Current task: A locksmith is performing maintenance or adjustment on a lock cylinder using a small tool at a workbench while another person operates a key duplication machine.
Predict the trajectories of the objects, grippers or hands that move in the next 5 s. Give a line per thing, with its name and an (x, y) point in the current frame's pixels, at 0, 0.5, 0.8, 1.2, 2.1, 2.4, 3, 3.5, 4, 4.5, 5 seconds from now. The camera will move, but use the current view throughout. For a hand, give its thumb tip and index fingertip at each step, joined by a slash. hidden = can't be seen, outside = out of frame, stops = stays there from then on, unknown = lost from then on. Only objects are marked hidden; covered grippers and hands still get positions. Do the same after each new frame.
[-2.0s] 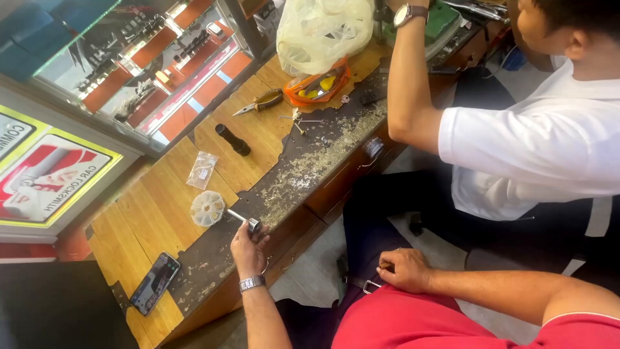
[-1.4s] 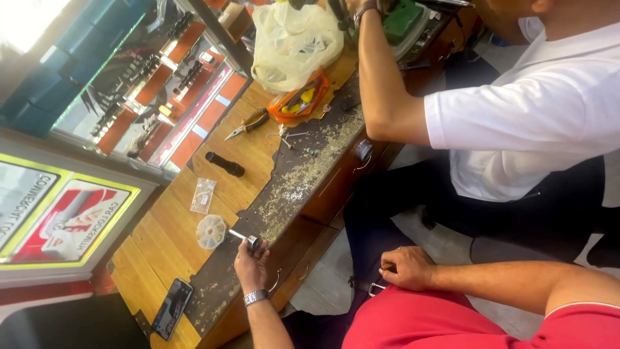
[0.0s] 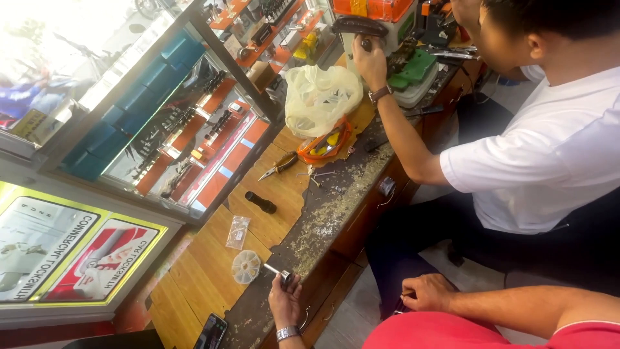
right hand: (405, 297)/(411, 298) (408, 297)/(417, 299) (403, 296)/(411, 298) (406, 294)/(415, 298) (415, 301)/(423, 302) stops

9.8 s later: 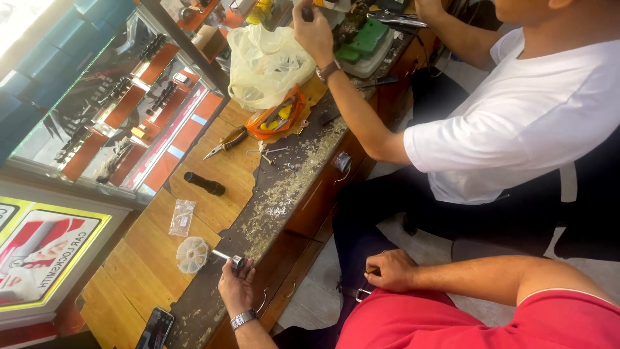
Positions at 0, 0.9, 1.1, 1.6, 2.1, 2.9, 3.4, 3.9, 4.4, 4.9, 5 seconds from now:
right hand: (367, 274)/(375, 275) (366, 274)/(373, 276) (367, 274)/(373, 276) (368, 278)/(377, 280) (367, 286)/(374, 285) (365, 292)/(371, 291) (366, 280)/(373, 278) (367, 273)/(375, 273) (366, 273)/(373, 273) stops

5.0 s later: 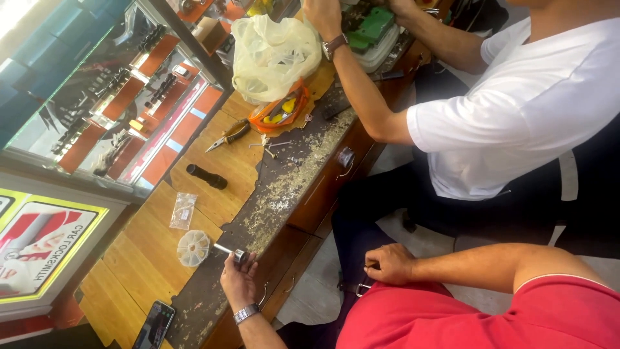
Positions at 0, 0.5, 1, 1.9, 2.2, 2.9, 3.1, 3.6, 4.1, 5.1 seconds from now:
right hand: (367, 269)/(373, 269) (367, 268)/(373, 269) (368, 269)/(373, 269) (368, 269)/(374, 269) (369, 269)/(375, 270) (369, 270)/(375, 271) (369, 270)/(376, 271) (372, 269)/(378, 269) (403, 302)/(410, 305) (286, 231)/(290, 225)

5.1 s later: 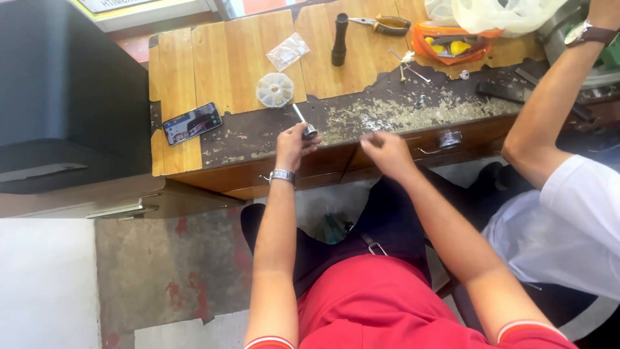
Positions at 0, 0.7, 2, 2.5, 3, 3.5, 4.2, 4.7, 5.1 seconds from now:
silver lock cylinder with metal rod: (305, 126) (312, 125) (302, 126) (314, 138) (319, 141) (321, 142) (325, 140) (322, 145) (316, 140)
small pick tool with tan handle: hidden (333, 85) (342, 145) (341, 159) (344, 169) (346, 179) (352, 182) (373, 154) (389, 171)
left hand: (306, 124)/(311, 129) (313, 124)/(317, 127) (303, 123)/(310, 127) (313, 140)/(322, 141) (320, 143)/(327, 142) (320, 143)/(329, 142) (322, 143)/(332, 139) (318, 145)/(329, 141) (311, 141)/(324, 137)
right hand: (362, 142)/(366, 142) (328, 91)/(331, 89) (328, 147)/(331, 142) (325, 153)/(327, 152) (335, 157)/(335, 154) (339, 174)/(337, 158) (339, 172)/(337, 162) (366, 155)/(356, 150) (384, 171)/(370, 165)

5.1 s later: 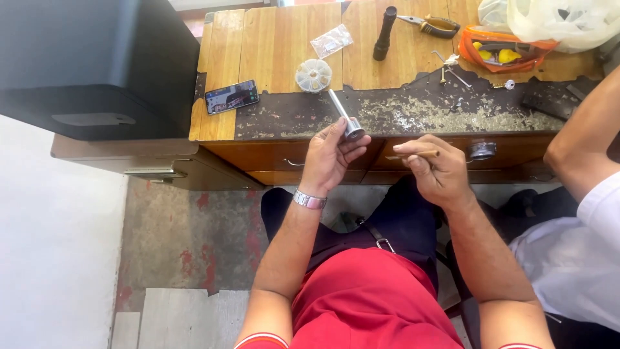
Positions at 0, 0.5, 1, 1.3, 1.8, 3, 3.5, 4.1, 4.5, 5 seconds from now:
silver lock cylinder with metal rod: (348, 121) (342, 108) (352, 112) (350, 110) (349, 113) (341, 116) (346, 122) (362, 140) (363, 143) (369, 144)
small pick tool with tan handle: (415, 155) (398, 164) (402, 167) (402, 162) (410, 161) (391, 158) (417, 147) (375, 137) stops
left hand: (343, 121)/(355, 120) (335, 109)/(348, 108) (345, 113)/(358, 112) (344, 110)/(357, 112) (343, 111)/(355, 113) (336, 116)/(347, 118) (342, 121)/(352, 125) (358, 139)/(362, 144) (362, 138)/(366, 148) (369, 141)/(370, 149)
right hand: (409, 154)/(396, 148) (383, 158)/(380, 155) (386, 158)/(383, 160) (387, 151)/(383, 152) (396, 152)/(392, 151) (378, 150)/(373, 149) (401, 131)/(384, 126) (355, 172)/(362, 97) (354, 174)/(358, 105) (355, 178)/(361, 100)

